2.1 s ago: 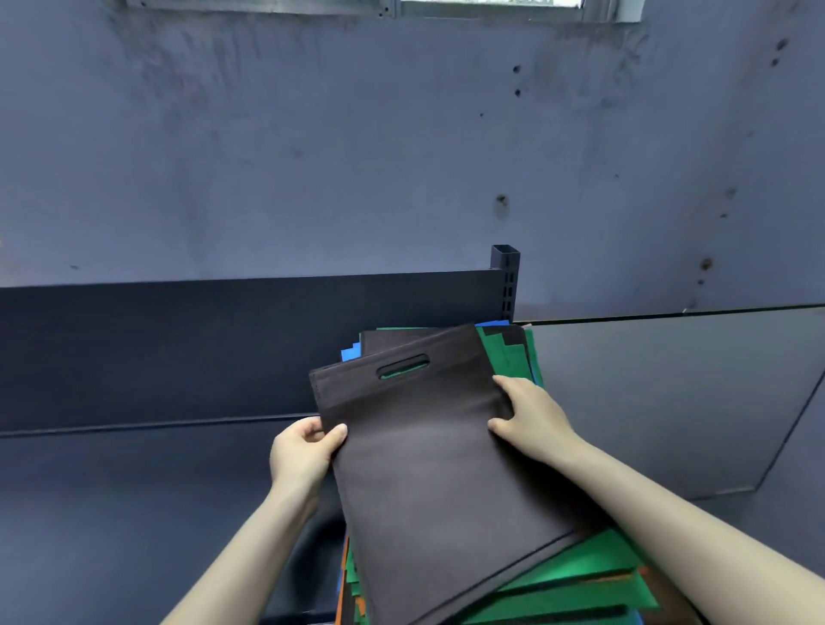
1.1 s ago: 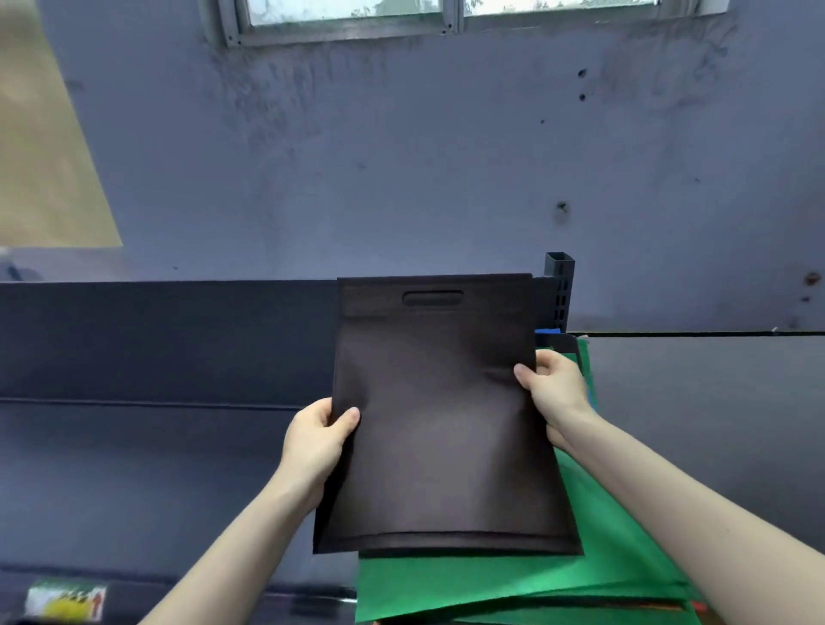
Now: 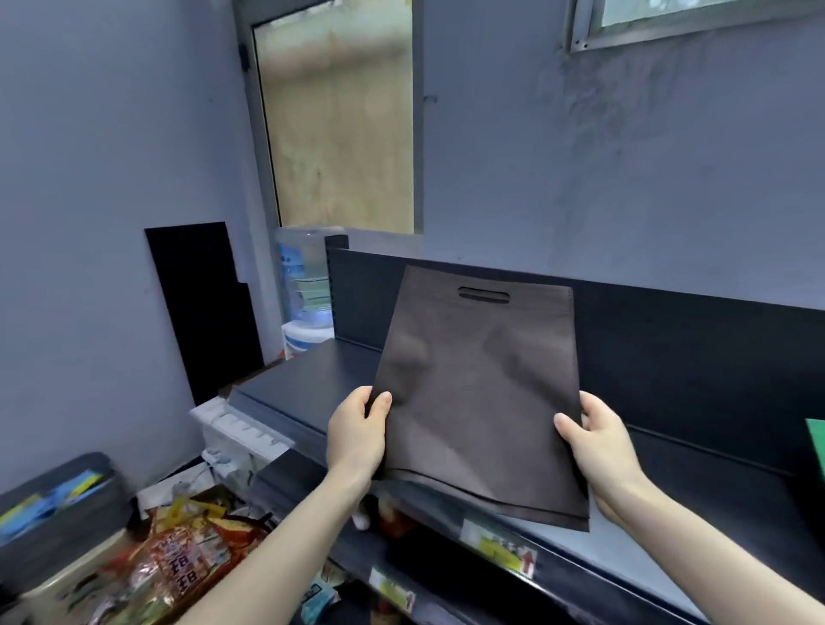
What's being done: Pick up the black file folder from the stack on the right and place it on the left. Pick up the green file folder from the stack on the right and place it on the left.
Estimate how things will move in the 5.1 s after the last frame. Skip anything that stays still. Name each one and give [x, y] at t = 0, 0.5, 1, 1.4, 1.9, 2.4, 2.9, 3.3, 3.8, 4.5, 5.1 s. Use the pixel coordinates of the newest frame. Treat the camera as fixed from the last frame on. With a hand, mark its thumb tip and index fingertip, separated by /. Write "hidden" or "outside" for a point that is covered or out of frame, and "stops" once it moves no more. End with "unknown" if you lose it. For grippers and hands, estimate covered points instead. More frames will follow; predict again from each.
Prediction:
black file folders (flat bags with handle slot): [481, 390] [368, 398] [322, 359] [319, 359] [314, 363] [315, 380] [316, 381] [318, 369] stops
left hand: [382, 392]/[389, 407] [274, 400]/[281, 415] [240, 350]/[247, 362] [245, 349]/[250, 362] [257, 345]/[255, 353] [263, 363]/[258, 374] [265, 368]/[260, 375] [288, 342]/[297, 321] [357, 360]/[373, 337] [547, 472]/[573, 435] [823, 537]/outside
right hand: [559, 420]/[546, 396] [425, 417]/[412, 395] [363, 372]/[355, 355] [356, 368]/[351, 354] [337, 373]/[333, 361] [327, 386]/[335, 382] [328, 386]/[333, 389] [339, 369]/[364, 351] [399, 396]/[430, 367] [686, 608]/[742, 545] outside

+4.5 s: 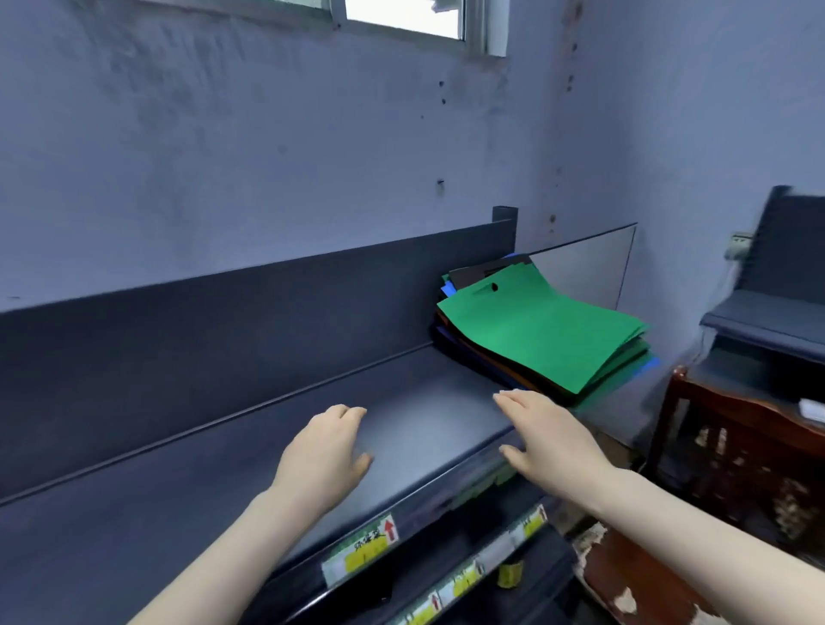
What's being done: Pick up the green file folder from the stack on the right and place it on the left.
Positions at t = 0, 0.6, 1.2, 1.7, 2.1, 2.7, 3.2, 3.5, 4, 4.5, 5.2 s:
green file folders (flat bags with handle slot): [541, 325] [541, 325] [541, 325] [532, 343] [537, 349] [517, 327] [500, 291] [488, 300] [469, 296] [410, 334] [222, 480]
left hand: [373, 441]/[366, 397] [489, 356]/[481, 325] [485, 321]/[471, 295] [465, 319]/[434, 299] [471, 314]/[464, 295] [459, 288]/[462, 289] [474, 292]/[470, 291] [463, 302]/[461, 293] [468, 331]/[469, 326] [419, 383]/[413, 368] outside/[110, 622]
right hand: [497, 440]/[491, 383] [589, 354]/[583, 315] [576, 309]/[567, 281] [537, 287]/[530, 264] [526, 294]/[524, 267] [535, 260]/[539, 244] [549, 274]/[540, 260] [547, 289]/[536, 287] [533, 296]/[525, 279] [486, 330]/[471, 314] [340, 468]/[315, 451]

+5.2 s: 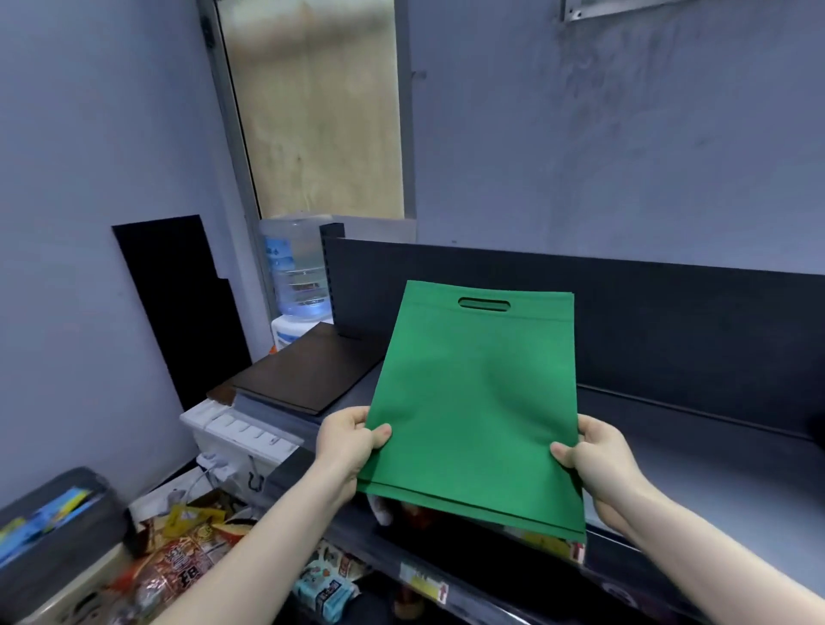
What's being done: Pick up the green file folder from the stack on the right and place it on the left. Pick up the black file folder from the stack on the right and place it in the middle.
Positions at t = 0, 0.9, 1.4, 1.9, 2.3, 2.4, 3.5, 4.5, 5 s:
green file folders (flat bags with handle slot): [480, 402] [438, 407] [439, 411] [436, 414] [450, 392] stops
left hand: [387, 429]/[393, 418] [360, 395]/[365, 388] [360, 393]/[357, 388] [348, 394]/[348, 391] [400, 393]/[401, 353] [415, 402]/[418, 357] outside outside outside
right hand: [553, 453]/[540, 424] [479, 421]/[467, 400] [466, 419]/[465, 405] [461, 419]/[469, 416] [478, 418]/[507, 387] [492, 426]/[521, 392] outside outside outside

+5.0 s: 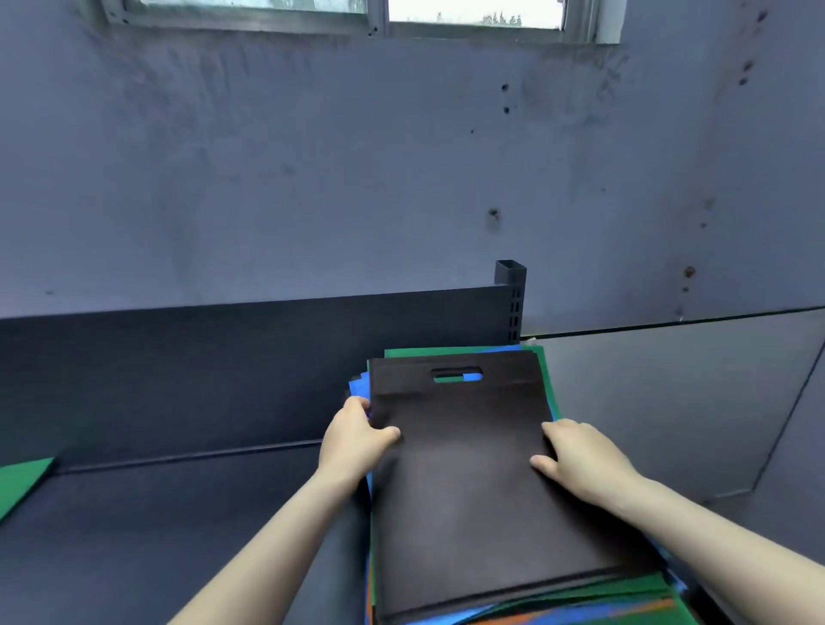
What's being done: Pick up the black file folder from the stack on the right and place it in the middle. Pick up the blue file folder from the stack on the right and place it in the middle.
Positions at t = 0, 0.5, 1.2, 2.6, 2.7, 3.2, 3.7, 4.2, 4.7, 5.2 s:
black file folders (flat bags with handle slot): [477, 477] [464, 448] [405, 456] [90, 528] [100, 552] [93, 576] [88, 580] [68, 574] stops
left hand: [395, 429]/[376, 410] [360, 403]/[360, 415] [304, 482]/[317, 465] outside outside outside outside outside [208, 473]/[215, 418] [401, 494]/[389, 464]
right hand: [529, 452]/[555, 449] [535, 429]/[550, 387] [495, 433]/[478, 439] [169, 548]/[144, 545] [171, 567]/[160, 564] [166, 576]/[162, 576] [177, 577]/[175, 582] [162, 549]/[187, 540] [325, 473]/[353, 443] [503, 464]/[519, 431]

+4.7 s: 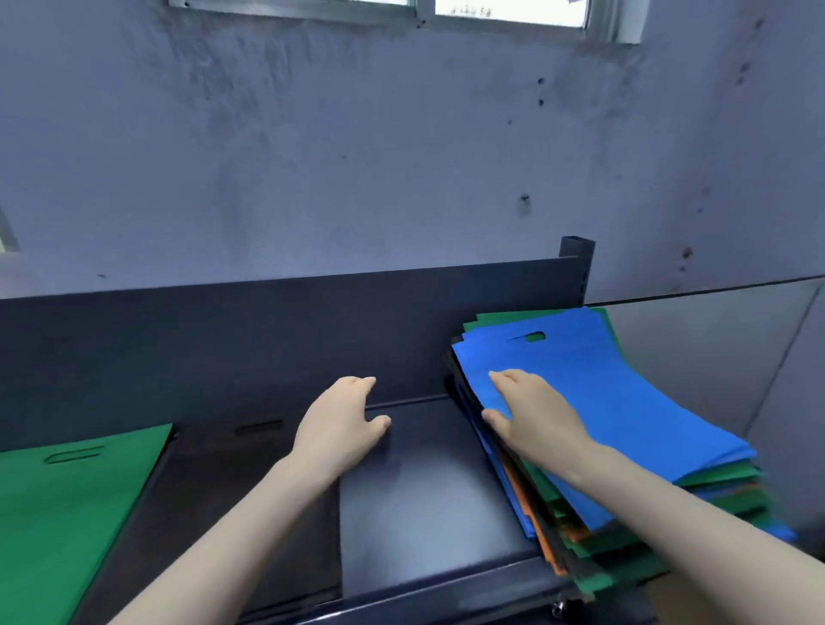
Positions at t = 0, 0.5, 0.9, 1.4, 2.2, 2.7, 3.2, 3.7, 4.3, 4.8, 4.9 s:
blue file folders (flat bags with handle slot): [596, 406] [596, 406] [596, 406] [596, 406] [601, 414] [591, 400] [584, 381] [483, 374] [413, 471] [417, 479] [422, 480]
left hand: [386, 407]/[373, 366] [543, 418]/[517, 400] [573, 424]/[522, 387] [584, 423]/[526, 382] [547, 400]/[527, 379] [516, 377]/[513, 372] [516, 378]/[518, 381] [410, 388]/[419, 388] [334, 461]/[343, 462] [352, 481]/[361, 479] [360, 483]/[369, 481]
right hand: [485, 403]/[496, 382] [615, 394]/[618, 371] [635, 407]/[638, 404] [664, 393]/[664, 381] [646, 365]/[651, 364] [638, 355]/[627, 360] [640, 367]/[631, 361] [561, 382]/[552, 369] [500, 443]/[500, 435] [510, 453]/[492, 440] [505, 455]/[483, 437]

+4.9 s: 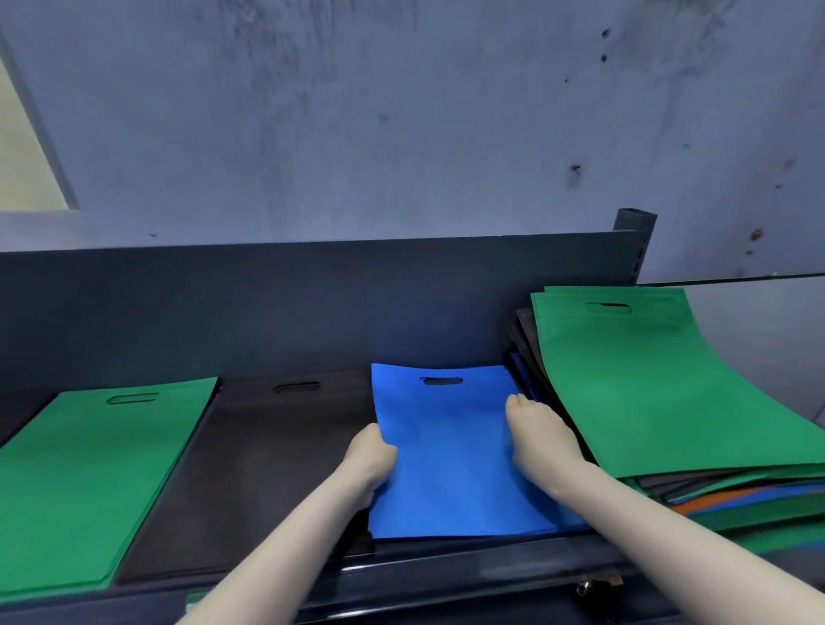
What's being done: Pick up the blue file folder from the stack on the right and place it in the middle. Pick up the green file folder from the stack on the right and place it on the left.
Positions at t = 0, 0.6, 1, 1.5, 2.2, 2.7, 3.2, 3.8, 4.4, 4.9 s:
blue file folders (flat bags with handle slot): [451, 451] [481, 451] stops
green file folders (flat bags with handle slot): [651, 383] [651, 383] [651, 383] [651, 383] [635, 391] [622, 392] [612, 403] [617, 402] [620, 383] [603, 336]
left hand: [390, 448]/[398, 447] [418, 409]/[407, 382] [503, 376]/[491, 333] [591, 391]/[567, 359] [582, 402]/[575, 378] [572, 403]/[557, 381] [558, 409]/[570, 398] [549, 402]/[543, 393] [567, 397]/[564, 393] [549, 360]/[560, 345]
right hand: [538, 434]/[515, 414] [522, 420]/[514, 408] [604, 381]/[595, 343] [719, 388]/[727, 359] [714, 397]/[725, 371] [722, 401]/[706, 360] [695, 393]/[723, 378] [693, 384]/[705, 367] [700, 367]/[692, 356] [682, 365]/[680, 354]

